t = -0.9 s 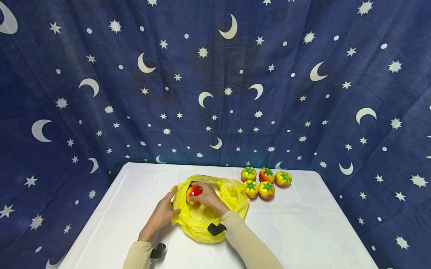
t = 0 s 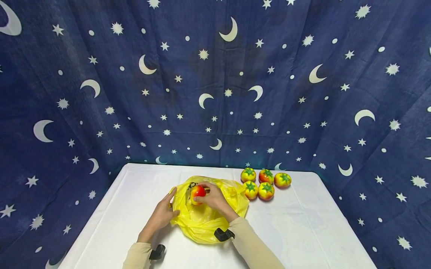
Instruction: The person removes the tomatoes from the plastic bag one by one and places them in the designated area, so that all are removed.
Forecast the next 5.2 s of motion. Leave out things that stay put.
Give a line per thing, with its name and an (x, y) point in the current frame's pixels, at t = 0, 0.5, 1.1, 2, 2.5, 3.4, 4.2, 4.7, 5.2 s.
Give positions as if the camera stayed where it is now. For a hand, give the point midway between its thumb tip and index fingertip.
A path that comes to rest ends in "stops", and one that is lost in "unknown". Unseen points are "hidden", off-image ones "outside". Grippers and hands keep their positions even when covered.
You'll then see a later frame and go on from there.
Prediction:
red and yellow tomato: (198, 195) (201, 191) (205, 188) (215, 186) (224, 187) (240, 191) (259, 193) (267, 192) (274, 192)
right hand: (196, 193) (200, 191) (204, 187) (216, 185) (226, 186) (243, 190) (263, 192) (272, 191) (279, 191)

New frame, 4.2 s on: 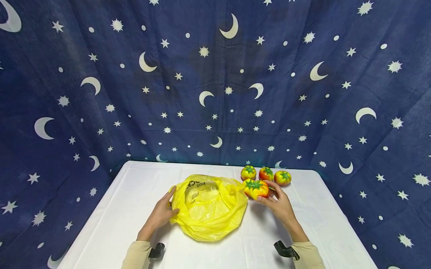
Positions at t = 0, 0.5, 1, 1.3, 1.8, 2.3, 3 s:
red and yellow tomato: (259, 191) (267, 190) (274, 190) (277, 190) (281, 190) stops
right hand: (263, 190) (272, 189) (280, 189) (282, 189) (287, 189) stops

